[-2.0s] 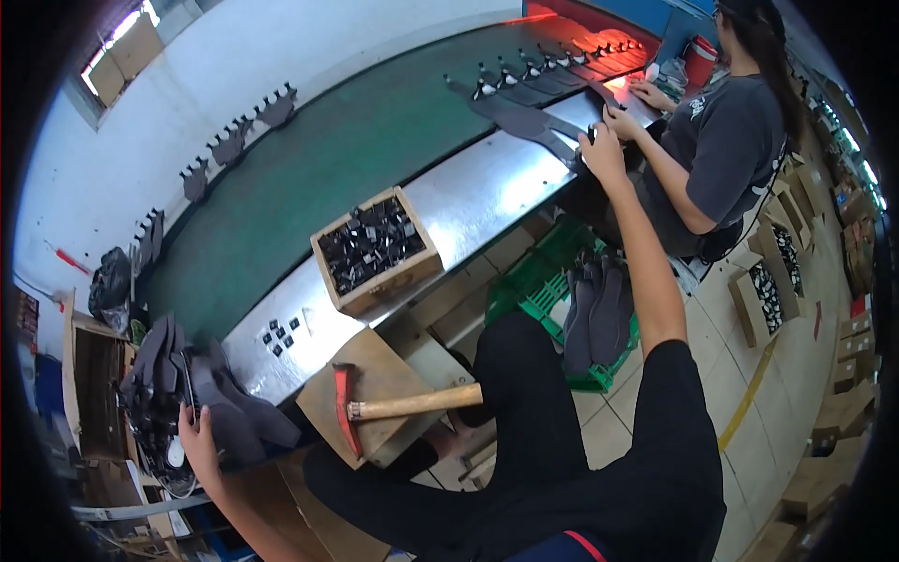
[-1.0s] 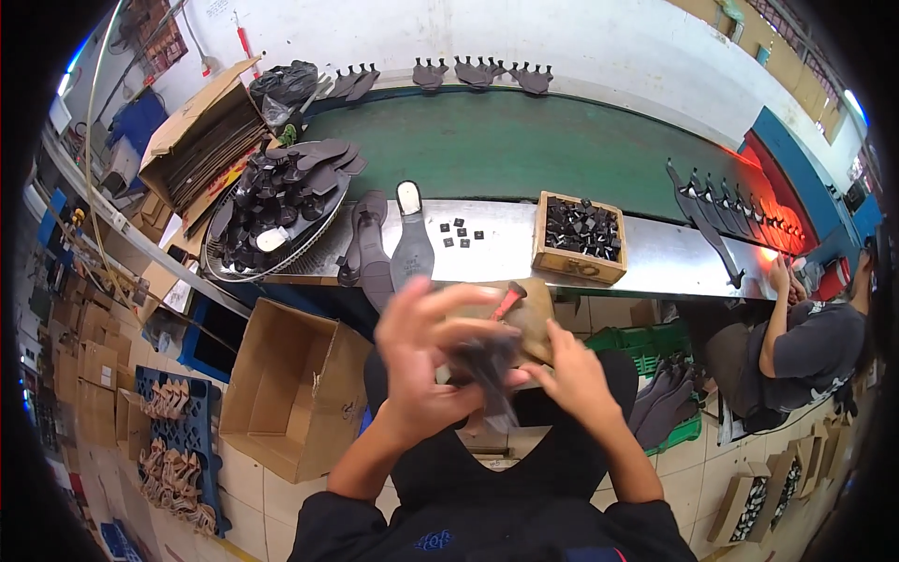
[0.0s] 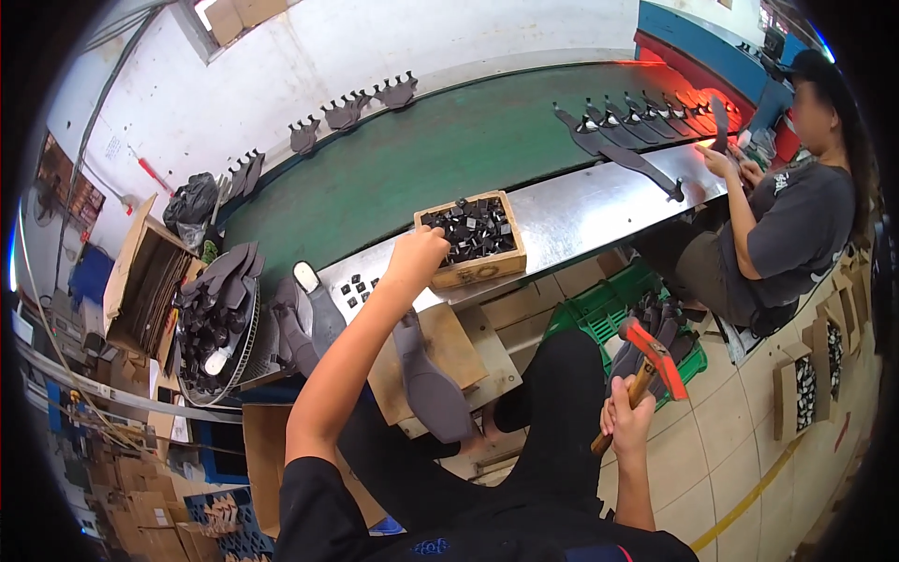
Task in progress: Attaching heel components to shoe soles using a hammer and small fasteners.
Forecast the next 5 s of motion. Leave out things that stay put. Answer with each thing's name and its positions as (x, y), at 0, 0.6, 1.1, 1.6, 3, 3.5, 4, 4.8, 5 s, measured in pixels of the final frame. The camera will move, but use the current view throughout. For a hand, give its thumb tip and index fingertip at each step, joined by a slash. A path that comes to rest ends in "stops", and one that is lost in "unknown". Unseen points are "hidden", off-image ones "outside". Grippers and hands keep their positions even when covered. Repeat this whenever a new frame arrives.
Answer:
red-headed hammer with wooden handle: (646, 368) (564, 335) (510, 352) (428, 276) (412, 329) (399, 322) (392, 354) (415, 349) (408, 340)
dark grey heeled shoe sole: (428, 382) (428, 382) (428, 382) (440, 384) (452, 404) (451, 401) (455, 403) (459, 401) (453, 466)
small black square heel tip: hidden (471, 377) (451, 408) (408, 321) (407, 344) (410, 337) (417, 360) (431, 405) (436, 420)
left hand: (434, 255)/(438, 252) (448, 393)/(447, 377) (444, 418)/(433, 399) (412, 324)/(400, 308) (418, 347)/(406, 336) (414, 348)/(409, 333) (416, 349)/(407, 325) (423, 370)/(405, 335) (435, 435)/(431, 421)
right hand: (621, 377)/(624, 399) (491, 393)/(486, 362) (461, 414)/(459, 398) (419, 327)/(420, 314) (423, 337)/(420, 324) (428, 369)/(421, 334) (425, 384)/(414, 343) (445, 378)/(437, 344) (452, 363)/(427, 328)

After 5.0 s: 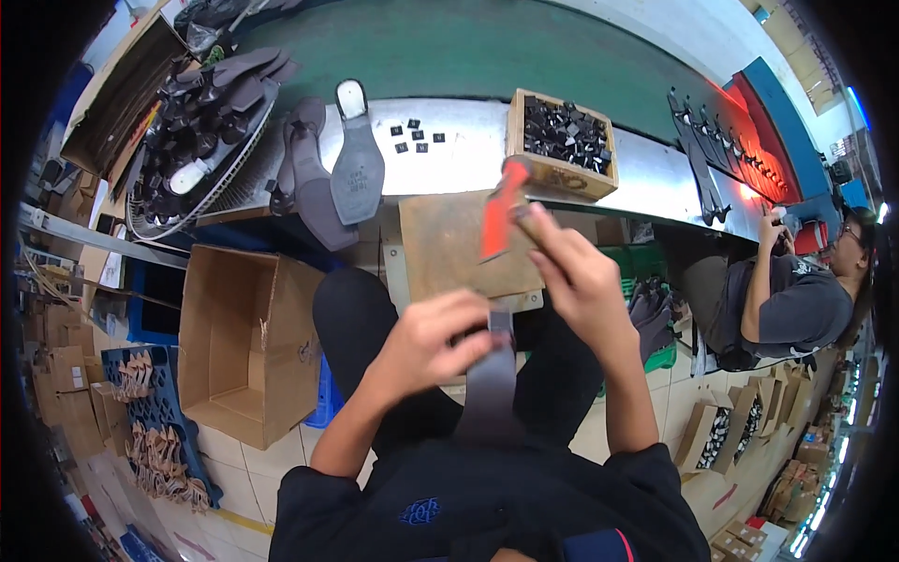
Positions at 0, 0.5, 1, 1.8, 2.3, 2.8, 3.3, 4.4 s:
red-headed hammer with wooden handle: (511, 214) (486, 258) stops
dark grey heeled shoe sole: (492, 382) (507, 459) (531, 467) (509, 470) (513, 474) (514, 467) (334, 258) (276, 136)
dark grey heeled shoe sole: (698, 174) (698, 174) (698, 174) (698, 174) (698, 174) (698, 174) (698, 174) (734, 197)
small black square heel tip: (500, 322) (524, 395) (546, 417) (527, 404) (558, 426) (563, 436) hidden hidden
left hand: (495, 340)/(492, 321) (528, 418)/(547, 435) (540, 439)/(550, 423) (524, 429)/(546, 431) (546, 446)/(555, 454) (558, 448)/(575, 461) (276, 198)/(279, 191) (363, 154)/(331, 135)
right hand: (538, 260)/(535, 209) (554, 377)/(502, 398) (533, 434)/(514, 395) (541, 400)/(502, 391) (564, 437)/(545, 422) (573, 438)/(570, 425) (682, 220)/(682, 210) (746, 222)/(741, 217)

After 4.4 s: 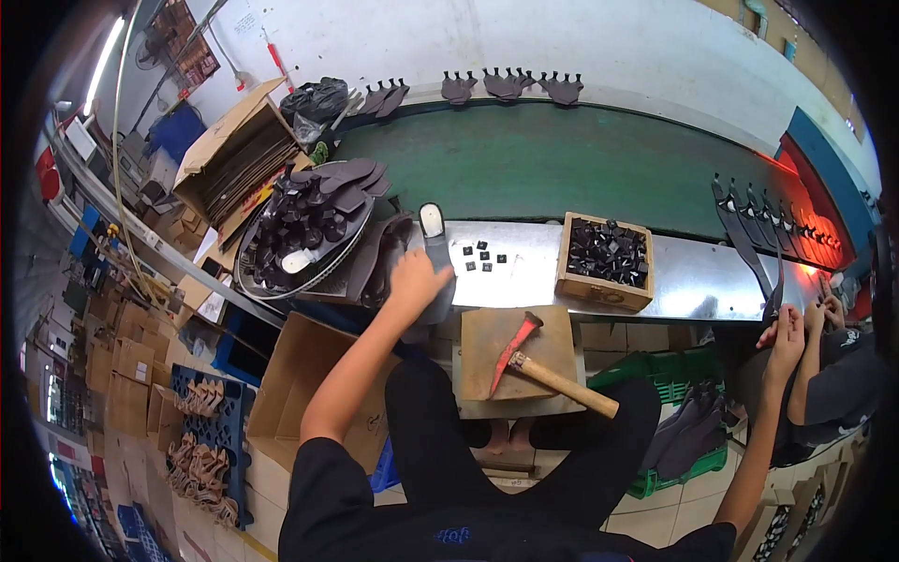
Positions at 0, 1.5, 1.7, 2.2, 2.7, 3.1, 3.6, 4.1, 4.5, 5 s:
red-headed hammer with wooden handle: (525, 364) (525, 364) (525, 368) (581, 390) (624, 430) (642, 450) (645, 403) (637, 359) (587, 357) (564, 302)
dark grey heeled shoe sole: (437, 263) (386, 267) stops
dark grey heeled shoe sole: (775, 288) (435, 457) (445, 376) (534, 321) (570, 379) (680, 429) (680, 429) (680, 429) (680, 429) (512, 378)
small black square heel tip: hidden hidden hidden hidden hidden hidden (605, 214) (590, 365) (563, 342) (534, 318)
left hand: (446, 267)/(420, 248) (470, 468)/(453, 416) (429, 383)/(374, 278) (518, 311)/(508, 286) (520, 306)/(512, 283) (596, 237)/(591, 217) (601, 213)/(601, 208) (577, 377)/(596, 360) (539, 385)/(550, 387) (527, 329)/(524, 305)
right hand: (787, 312)/(784, 307) (526, 435)/(499, 414) (535, 400)/(554, 351) (581, 433)/(588, 410) (607, 440)/(613, 450) (619, 436)/(617, 451) (631, 420)/(628, 412) (607, 383)/(598, 367) (567, 391)/(562, 377) (547, 331)/(549, 315)

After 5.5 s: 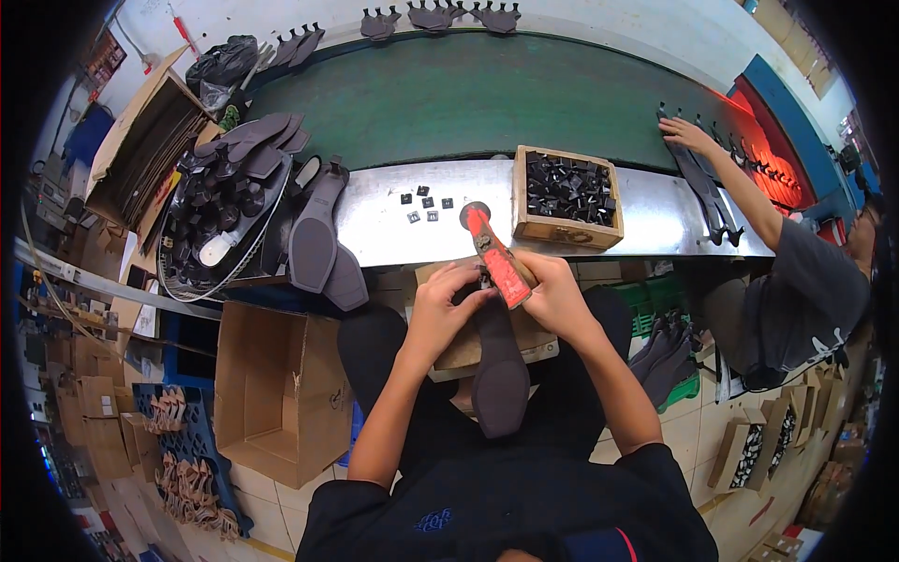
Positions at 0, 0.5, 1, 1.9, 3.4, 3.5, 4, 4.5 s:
red-headed hammer with wooden handle: (497, 260) (480, 295) (529, 295) (541, 310) (495, 336) stops
dark grey heeled shoe sole: (497, 362) (503, 375) (499, 376) (502, 373) (540, 552) (539, 553) (536, 561) (532, 561)
small black square heel tip: (486, 278) hidden hidden hidden (589, 502) stops
left hand: (487, 295)/(479, 273) (486, 301)/(484, 273) (492, 295)/(494, 277) (494, 315)/(485, 262) (553, 522)/(567, 520) (553, 522)/(565, 520) (553, 524)/(563, 517) (549, 520)/(551, 515)
right hand: (504, 285)/(504, 270) (515, 301)/(498, 281) (537, 348)/(541, 302) (551, 355)/(553, 315) (580, 503)/(575, 480) (579, 502)/(575, 480) (584, 507)/(576, 483) (578, 502)/(574, 474)

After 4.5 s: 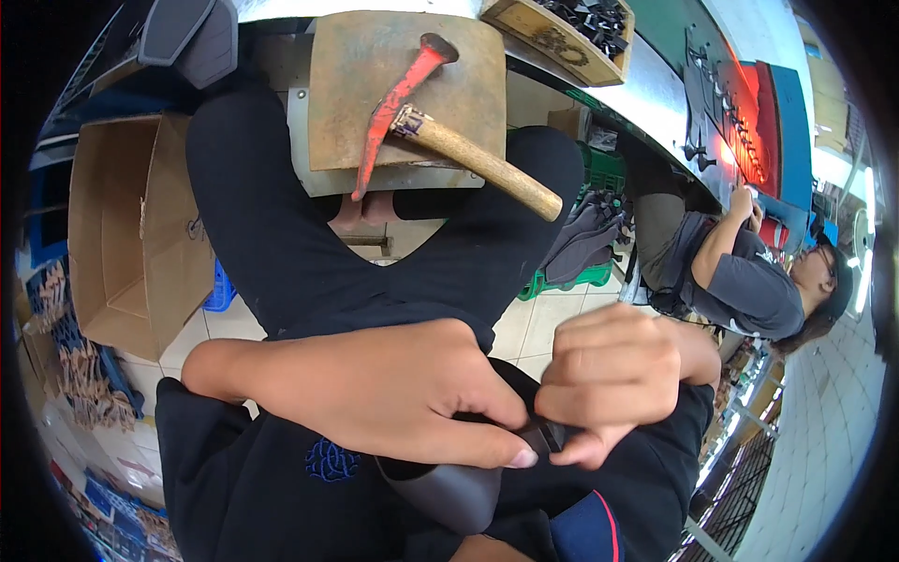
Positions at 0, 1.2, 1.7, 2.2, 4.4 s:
dark grey heeled shoe sole: (449, 486) (496, 421) (495, 442) (492, 416) hidden
small black square heel tip: (551, 436) (505, 348) (511, 361) (501, 314) hidden
left hand: (497, 462)/(491, 446) (481, 362)/(485, 332) (486, 385)/(490, 352) (478, 351)/(468, 333) unknown
right hand: (546, 441)/(541, 394) (515, 349)/(488, 315) (524, 399)/(510, 310) (492, 338)/(482, 297) (726, 109)/outside

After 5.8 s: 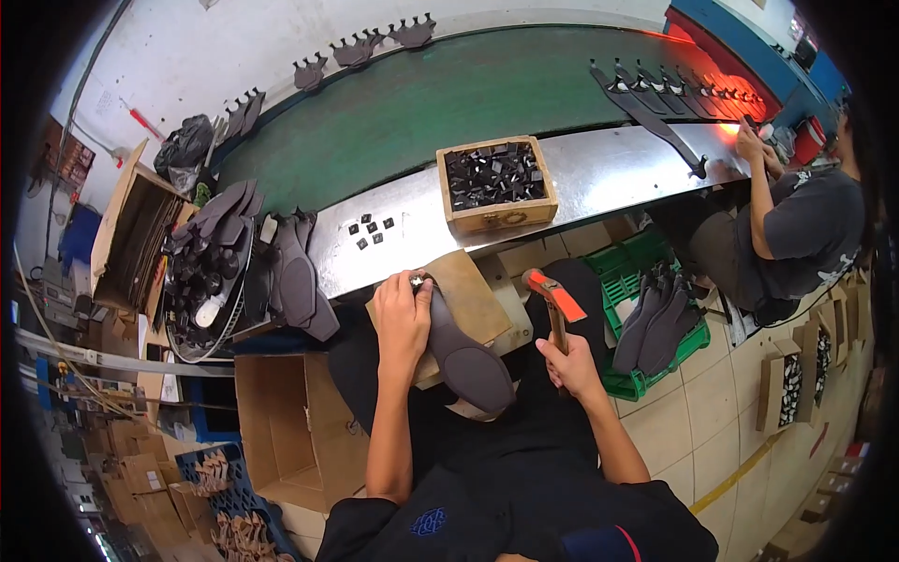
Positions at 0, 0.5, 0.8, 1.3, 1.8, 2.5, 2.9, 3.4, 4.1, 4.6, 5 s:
red-headed hammer with wooden handle: (555, 301) (552, 292) (593, 323) (580, 291) (628, 246) (558, 265) (552, 260) (441, 256) (418, 292) (458, 280) (439, 295)
dark grey heeled shoe sole: (461, 351) (451, 368) (455, 358) (455, 358) (455, 358) (455, 358) (455, 358) (472, 373) stops
small black square heel tip: hidden hidden hidden hidden (506, 233) (454, 337) (463, 330) (427, 301) (426, 302) (426, 302) hidden
left hand: (429, 284)/(420, 279) (422, 297)/(401, 271) (472, 205)/(462, 180) (474, 169)/(464, 165) (486, 232)/(494, 216) (442, 352)/(443, 328) (450, 333)/(436, 318) (436, 308)/(425, 295) (431, 315)/(421, 293) (434, 315)/(429, 296) (437, 321)/(420, 285)
right hand: (539, 342)/(553, 357) (536, 339)/(550, 355) (558, 349)/(572, 367) (561, 321)/(569, 336) (584, 287)/(567, 267) (471, 350)/(463, 325) (471, 336)/(476, 326) (436, 302)/(433, 290) (435, 311)/(429, 292) (472, 355)/(460, 297) (463, 358)/(447, 305)

